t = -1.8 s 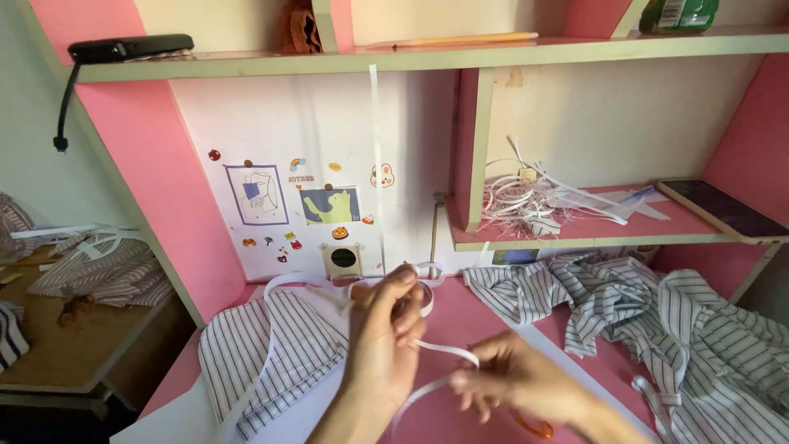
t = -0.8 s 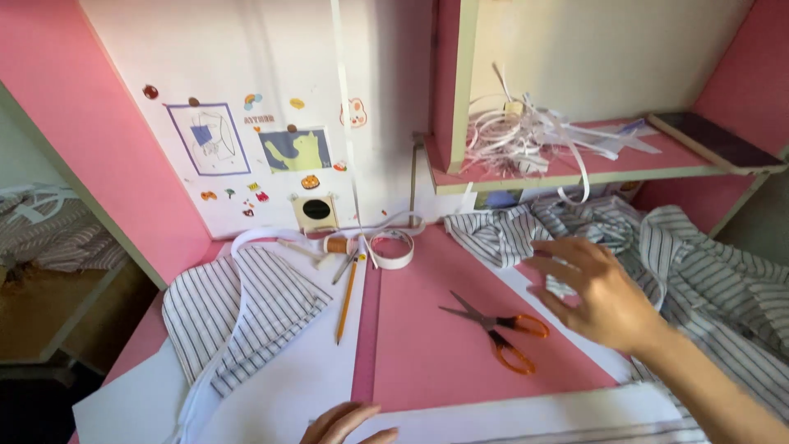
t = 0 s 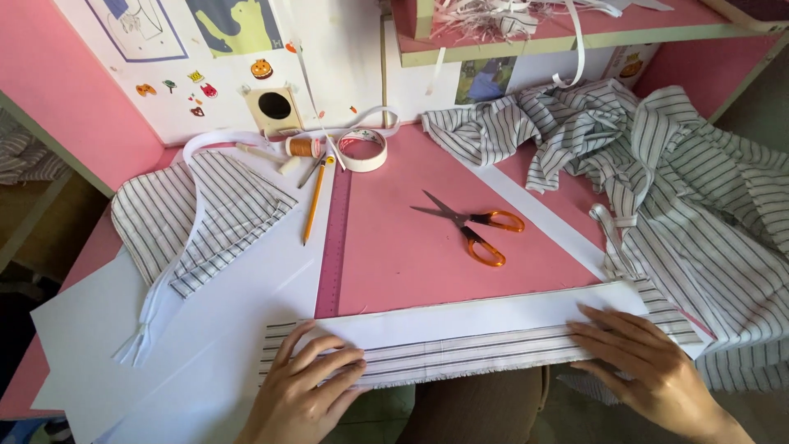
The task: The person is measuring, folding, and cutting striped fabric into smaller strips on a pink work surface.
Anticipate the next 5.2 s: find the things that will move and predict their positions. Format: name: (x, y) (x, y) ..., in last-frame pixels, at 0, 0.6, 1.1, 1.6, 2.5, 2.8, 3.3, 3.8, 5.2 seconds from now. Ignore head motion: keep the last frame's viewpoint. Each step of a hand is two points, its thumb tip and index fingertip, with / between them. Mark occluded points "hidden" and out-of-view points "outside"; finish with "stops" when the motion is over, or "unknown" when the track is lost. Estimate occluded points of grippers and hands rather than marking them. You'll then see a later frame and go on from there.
striped fabric strip with white paper insert: (475, 335) (482, 339) (475, 328) (478, 310) (470, 290) (469, 285) (467, 280) (464, 278) (470, 279)
left hand: (366, 377)/(364, 371) (440, 369)/(444, 351) (428, 334)/(419, 349) (434, 317)/(426, 331) (428, 288)/(417, 292) (414, 282)/(422, 287) (425, 287)/(397, 284) (422, 283)/(421, 283) (425, 280)/(424, 280)
right hand: (577, 366)/(570, 334) (575, 354)/(576, 337) (522, 329)/(520, 321) (524, 310)/(518, 302) (502, 298)/(504, 283) (502, 266)/(506, 255) (425, 362)/(447, 289) (403, 360)/(440, 277) (546, 292)/(562, 242)

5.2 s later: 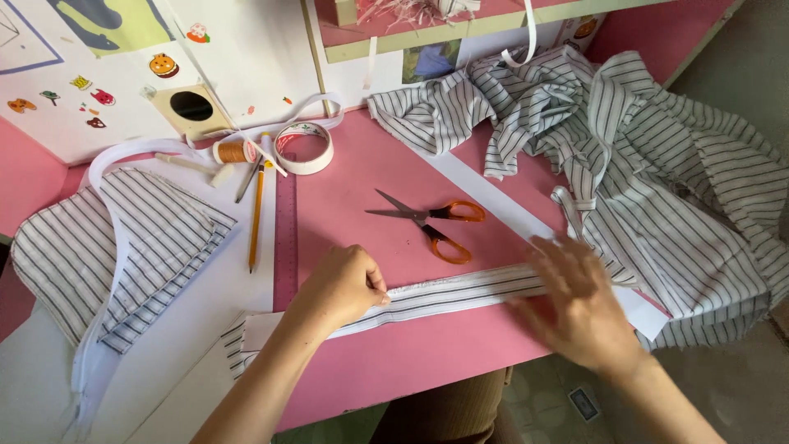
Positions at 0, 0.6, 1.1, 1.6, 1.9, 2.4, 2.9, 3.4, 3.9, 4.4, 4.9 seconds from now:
striped fabric strip with white paper insert: (432, 297) (429, 295) (426, 295) (429, 295) (430, 296) (435, 296) (438, 302) (437, 300) (436, 298) (434, 302) (451, 306)
left hand: (385, 302)/(384, 304) (483, 281)/(473, 245) (540, 269)/(539, 265) (531, 261)/(533, 263) (533, 262)/(528, 271) (613, 327)/(592, 277) (511, 359)/(494, 281) (473, 287)/(483, 276) (382, 299)/(381, 298) (378, 329)/(381, 335) (392, 362)/(408, 367)
right hand: (509, 300)/(522, 249) (584, 278)/(585, 274) (585, 271)/(590, 273) (549, 323)/(564, 285) (545, 343)/(563, 263) (555, 335)/(568, 265) (557, 348)/(575, 260) (493, 352)/(502, 285) (485, 348)/(496, 284) (484, 352)/(491, 289) (486, 352)/(493, 291)

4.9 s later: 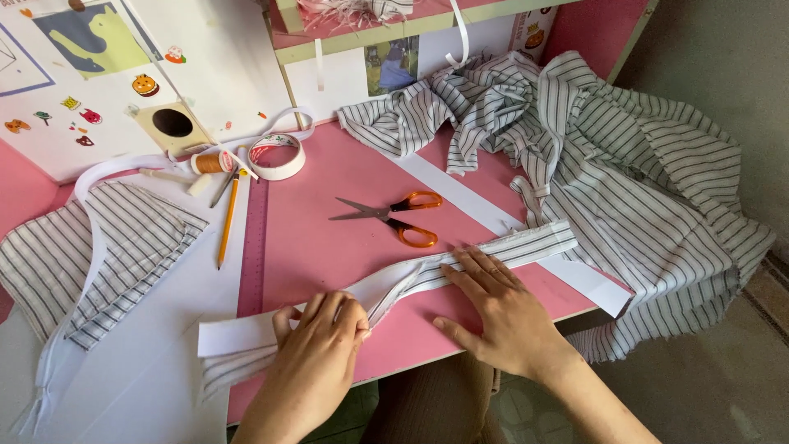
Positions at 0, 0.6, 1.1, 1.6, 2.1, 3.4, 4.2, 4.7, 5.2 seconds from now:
striped fabric strip with white paper insert: (401, 280) (399, 287) (392, 282) (395, 280) (394, 286) (381, 281) (369, 276) (371, 277) (363, 281)
left hand: (344, 339)/(358, 342) (415, 279)/(410, 277) (389, 271)/(392, 291) (403, 273)/(408, 274) (402, 275)/(388, 259) (360, 290)/(352, 285) (345, 281)/(317, 275) (344, 272)/(294, 273) (319, 304)/(312, 296)
right hand: (435, 323)/(442, 264) (439, 330)/(444, 267) (435, 329)/(431, 285) (427, 340)/(425, 284) (437, 327)/(429, 279) (416, 348)/(413, 280) (325, 366)/(358, 273) (315, 370)/(350, 269) (308, 373)/(349, 274)

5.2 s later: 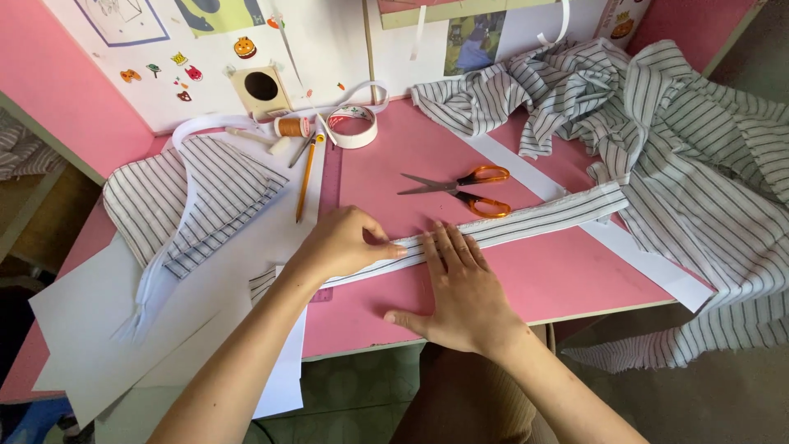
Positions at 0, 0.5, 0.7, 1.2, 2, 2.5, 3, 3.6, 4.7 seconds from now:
striped fabric strip with white paper insert: (441, 242) (447, 239) (444, 238) (433, 233) (432, 236) (428, 237) (423, 240) (428, 238) (428, 261)
left hand: (401, 256)/(391, 251) (390, 248)/(391, 244) (394, 249)/(389, 245) (358, 222)/(369, 218) (339, 271)/(328, 269) (311, 269)/(303, 265) (306, 282)/(301, 281) (301, 295)/(285, 282) (246, 299)/(256, 291)
right hand: (383, 320)/(426, 236) (385, 320)/(429, 238) (373, 323)/(405, 241) (344, 325)/(382, 233) (331, 339)/(352, 250) (291, 341)/(323, 254) (313, 312)/(374, 246) (294, 323)/(322, 248) (292, 378)/(303, 291)

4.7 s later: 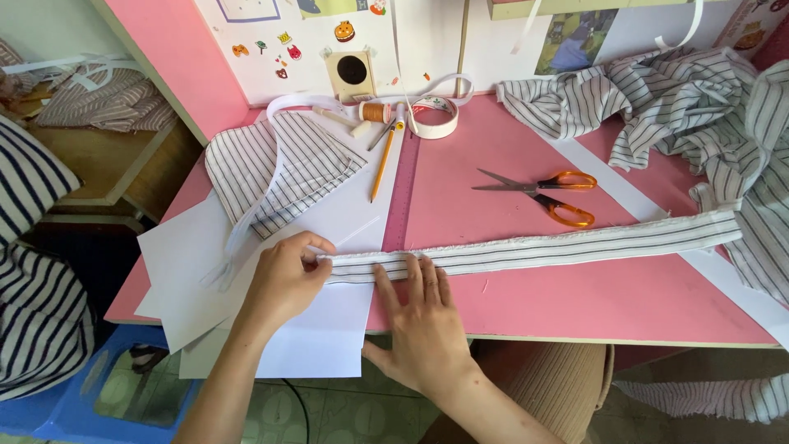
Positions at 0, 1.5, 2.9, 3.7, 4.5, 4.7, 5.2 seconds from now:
striped fabric strip with white paper insert: (505, 255) (527, 253) (523, 267) (519, 269) (517, 274) (520, 280) (526, 282)
left hand: (327, 264)/(335, 258) (380, 284)/(368, 277) (342, 280)/(359, 282) (333, 272)/(321, 281) (328, 274)/(330, 275) (321, 265)/(318, 226) (353, 312)/(337, 260)
right hand: (356, 345)/(379, 265) (433, 302)/(445, 249) (388, 253)/(387, 265) (403, 260)/(393, 252) (366, 324)/(354, 274) (372, 344)/(359, 266) (369, 333)/(373, 243)

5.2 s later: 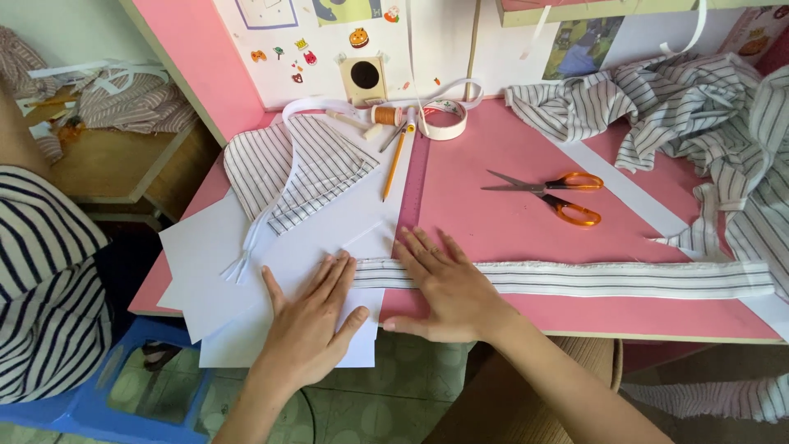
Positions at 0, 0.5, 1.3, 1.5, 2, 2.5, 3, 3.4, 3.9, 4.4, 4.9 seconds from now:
striped fabric strip with white paper insert: (536, 279) (565, 299) (504, 257) (497, 242) (503, 227) (485, 256) (482, 253) (471, 241) (394, 204) (384, 189) (387, 187)
orange-handled scissors: (540, 189) (540, 189) (540, 189) (540, 189) (540, 189) (540, 189) (540, 189) (540, 189) (548, 187) (550, 192) (562, 175)
left hand: (368, 306)/(354, 256) (417, 331)/(415, 294) (403, 207)/(402, 210) (380, 185)/(386, 192) (316, 171)/(313, 175) (535, 309)/(534, 256) (421, 241)/(410, 195) (614, 277)/(587, 276) (492, 188)/(493, 185) (488, 163)/(486, 169) (468, 122)/(469, 129)
right hand: (384, 326)/(388, 240) (469, 336)/(466, 287) (592, 296)/(562, 263) (614, 309)/(588, 284) (679, 284)/(685, 293) (609, 286)/(611, 285) (635, 289)/(604, 283) (636, 268)/(618, 253) (582, 187)/(570, 167) (576, 194)/(564, 187) (563, 149)/(546, 167)

